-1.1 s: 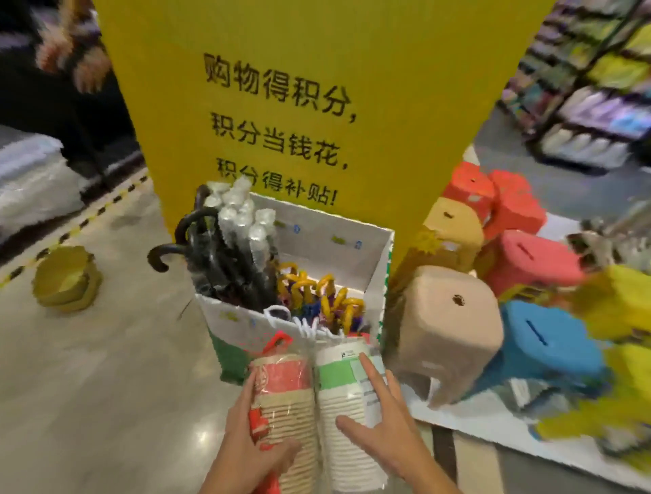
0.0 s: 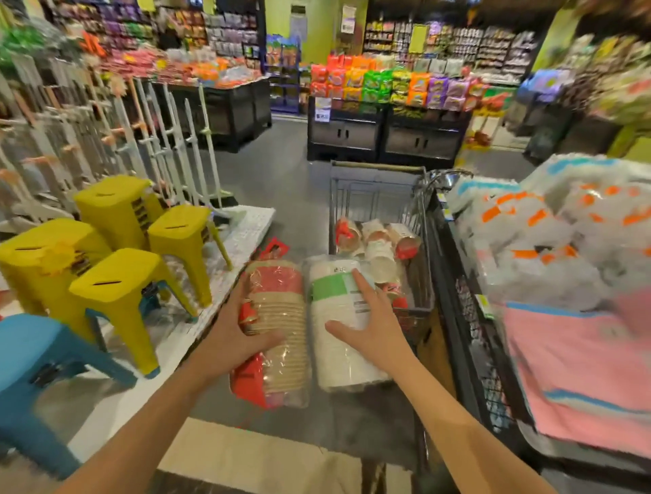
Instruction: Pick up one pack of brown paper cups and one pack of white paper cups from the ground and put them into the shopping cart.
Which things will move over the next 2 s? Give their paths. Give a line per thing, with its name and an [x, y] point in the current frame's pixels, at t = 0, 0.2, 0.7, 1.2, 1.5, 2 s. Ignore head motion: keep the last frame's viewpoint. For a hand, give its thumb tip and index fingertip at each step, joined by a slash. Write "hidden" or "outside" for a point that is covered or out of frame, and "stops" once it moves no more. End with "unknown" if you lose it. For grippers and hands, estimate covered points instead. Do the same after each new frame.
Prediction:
pack of brown paper cups with red label: [275, 331] [312, 294] [345, 231] [355, 227] [358, 240] [355, 244]
pack of white paper cups with green label: [343, 323] [372, 294] [391, 238] [406, 224] [405, 244] [403, 252]
left hand: [286, 334]/[257, 271] [321, 298]/[300, 244] [353, 231]/[342, 201] [363, 227]/[351, 207] [368, 237]/[351, 228] [366, 241]/[346, 231]
right hand: [328, 320]/[356, 264] [356, 290]/[385, 246] [381, 234]/[408, 208] [397, 219]/[415, 202] [395, 238]/[407, 229] [392, 248]/[405, 239]

